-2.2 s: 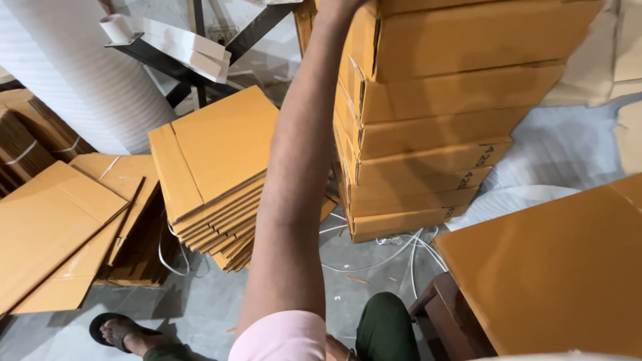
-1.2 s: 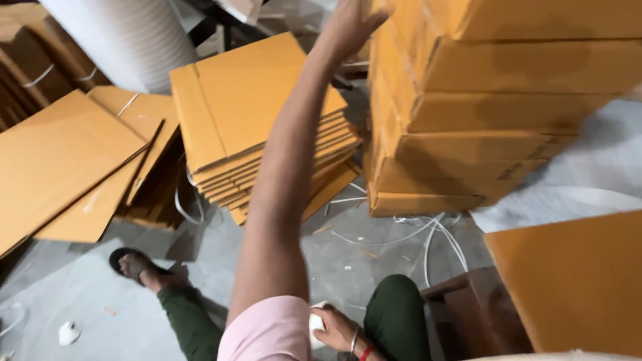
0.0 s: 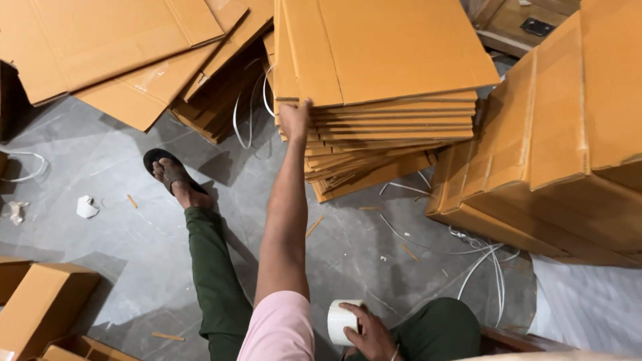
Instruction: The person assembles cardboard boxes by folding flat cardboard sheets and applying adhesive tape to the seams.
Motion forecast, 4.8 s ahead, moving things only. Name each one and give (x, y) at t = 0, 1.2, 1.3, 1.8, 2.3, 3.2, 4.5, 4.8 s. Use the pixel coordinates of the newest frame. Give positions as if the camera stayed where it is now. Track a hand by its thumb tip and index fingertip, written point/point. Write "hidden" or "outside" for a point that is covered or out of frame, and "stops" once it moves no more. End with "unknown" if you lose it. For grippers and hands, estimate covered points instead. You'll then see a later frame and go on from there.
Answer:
brown cardboard box: (386, 42) (345, 207) (348, 235) (394, 353) outside outside outside outside
roll of clear tape: (346, 322) (391, 297) (399, 309) outside (418, 341) (432, 249) (358, 235) (366, 237)
left hand: (310, 100)/(296, 110) (264, 332)/(265, 344) (256, 360)/outside outside outside/(318, 351) (372, 356)/(374, 319) (419, 343)/(428, 331) (240, 347)/(239, 333)
right hand: (346, 331)/(342, 307) (430, 276)/(396, 268) (430, 284)/(413, 267) outside/(456, 334) (433, 312)/(413, 315) (416, 292)/(409, 265) (340, 276)/(344, 252) (344, 279)/(349, 255)

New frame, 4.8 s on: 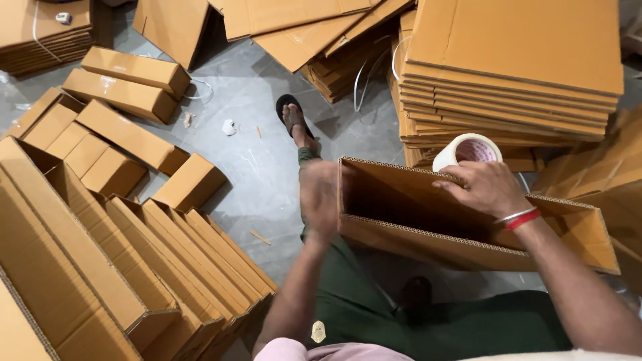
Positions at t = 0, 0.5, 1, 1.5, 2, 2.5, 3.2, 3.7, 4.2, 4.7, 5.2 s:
brown cardboard box: (466, 219) (467, 217) (466, 220) (430, 215) (430, 214) (430, 215) (436, 219) (430, 209) (435, 211) (440, 211) (452, 215)
roll of clear tape: (467, 158) (467, 155) (469, 157) outside (547, 234) (550, 223) (547, 229) (563, 228) (563, 237) (606, 224) (514, 156)
left hand: (363, 185)/(363, 177) (361, 193)/(359, 169) (373, 193)/(360, 172) (362, 188)/(355, 176) (362, 188)/(357, 177) (362, 188)/(356, 177) (454, 257)/(435, 239) (459, 224)/(430, 214) (443, 223)/(476, 210) (441, 251)/(466, 204) (444, 251)/(471, 204)
right hand: (438, 187)/(444, 175) (438, 184)/(443, 170) (438, 187)/(445, 173) outside (517, 215)/(516, 212) (527, 206)/(523, 207) (521, 231)/(540, 223) (534, 233)/(541, 220) (538, 239)/(547, 225) (607, 218)/(616, 211) (494, 169)/(493, 154)

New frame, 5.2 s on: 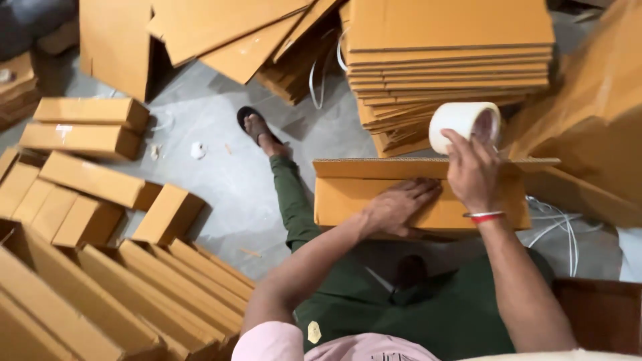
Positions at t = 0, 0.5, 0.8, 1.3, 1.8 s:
roll of clear tape: (464, 128) (463, 172) (472, 202) outside (639, 165)
left hand: (422, 234)/(438, 183) (424, 234)/(437, 210) (433, 239)/(422, 185) (410, 240)/(403, 176) (410, 238)/(404, 175)
right hand: (449, 144)/(445, 130) (453, 194)/(451, 183) (449, 224)/(451, 215) (640, 181)/outside (607, 197)/(638, 176)

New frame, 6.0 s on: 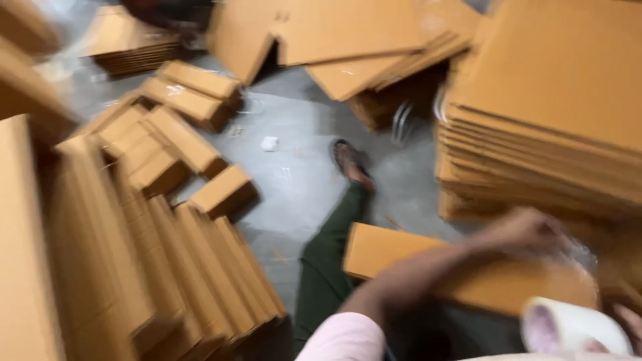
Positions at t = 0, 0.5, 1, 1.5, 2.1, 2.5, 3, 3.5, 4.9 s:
brown cardboard box: (466, 273) (466, 273) (466, 273) (448, 281) (473, 283) (475, 287) (459, 276) (448, 268) (446, 261)
roll of clear tape: hidden outside outside outside outside (526, 353) (516, 360) outside (507, 313)
left hand: (561, 251)/(566, 243) (558, 250)/(539, 241) (550, 258)/(524, 235) (527, 254)/(508, 230) (566, 273)/(559, 268) (576, 310)/(560, 268) (547, 353)/(557, 343) (542, 334)/(539, 331) (562, 252)/(531, 235)

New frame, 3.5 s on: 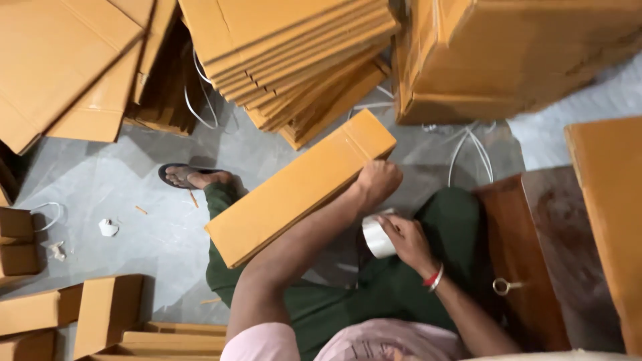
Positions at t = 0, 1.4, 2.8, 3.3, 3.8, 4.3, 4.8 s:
brown cardboard box: (301, 191) (295, 188) (312, 173) (312, 173) (312, 173) (312, 173) (317, 160)
roll of clear tape: (381, 235) (361, 181) (293, 269) (288, 260) (294, 251) (296, 252) (293, 242)
left hand: (390, 174)/(388, 174) (349, 113)/(332, 115) (236, 176)/(227, 177) (245, 179)/(227, 173) (248, 180)/(239, 178) (254, 175)/(257, 165) (270, 170)/(272, 179)
right hand: (382, 217)/(378, 215) (366, 182)/(375, 165) (295, 283)/(283, 260) (289, 270)/(278, 248) (300, 254)/(292, 246) (296, 247)/(292, 243) (290, 239)/(293, 237)

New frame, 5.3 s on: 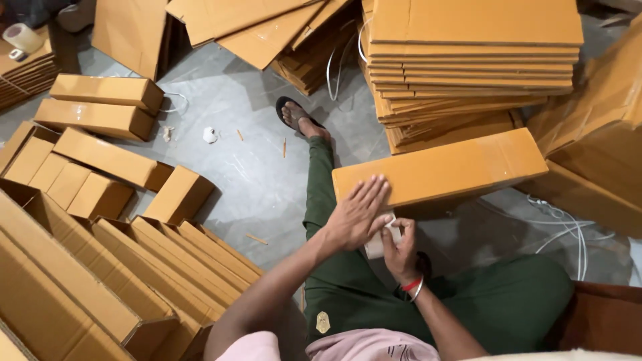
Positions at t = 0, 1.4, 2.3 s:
brown cardboard box: (439, 173) (438, 164) (437, 157)
roll of clear tape: (381, 239) (407, 259) (388, 219)
left hand: (390, 219)/(383, 181) (399, 224)/(397, 220) (391, 157)/(371, 160)
right hand: (385, 227)/(393, 224) (411, 250)/(407, 244) (397, 223)/(405, 211)

